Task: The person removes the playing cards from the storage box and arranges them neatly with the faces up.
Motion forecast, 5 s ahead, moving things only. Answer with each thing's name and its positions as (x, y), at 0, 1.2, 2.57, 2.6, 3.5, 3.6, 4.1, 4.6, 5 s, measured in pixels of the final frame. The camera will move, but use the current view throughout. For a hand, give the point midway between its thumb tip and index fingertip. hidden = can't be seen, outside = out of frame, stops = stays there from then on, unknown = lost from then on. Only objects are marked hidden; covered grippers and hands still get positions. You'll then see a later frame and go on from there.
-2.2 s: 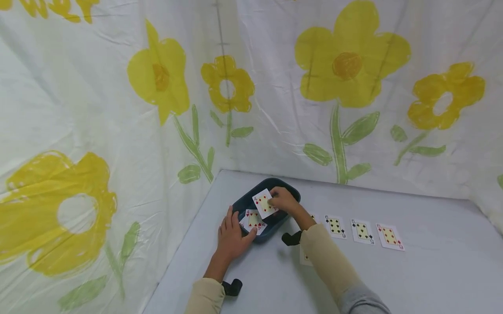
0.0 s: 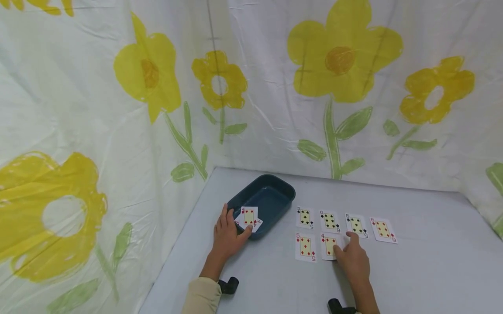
four of hearts card: (249, 217) (249, 217) (249, 217) (249, 217) (249, 217) (250, 216) (249, 213) (252, 205) (268, 202)
right hand: (340, 242) (313, 214) (254, 204) (253, 204) (251, 216) (251, 216) (251, 213) (256, 197) (273, 194)

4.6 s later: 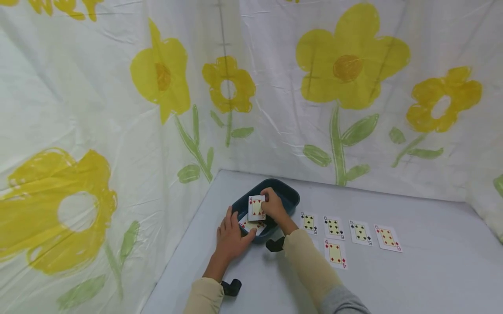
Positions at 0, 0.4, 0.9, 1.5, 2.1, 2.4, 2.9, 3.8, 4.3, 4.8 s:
four of hearts card: (257, 208) (273, 206) (301, 226) (343, 251) (357, 257) (362, 259) (365, 260) stops
right hand: (260, 200) (277, 197) (307, 215) (348, 241) (363, 248) (367, 250) (374, 252) (342, 224) (300, 198) (266, 204)

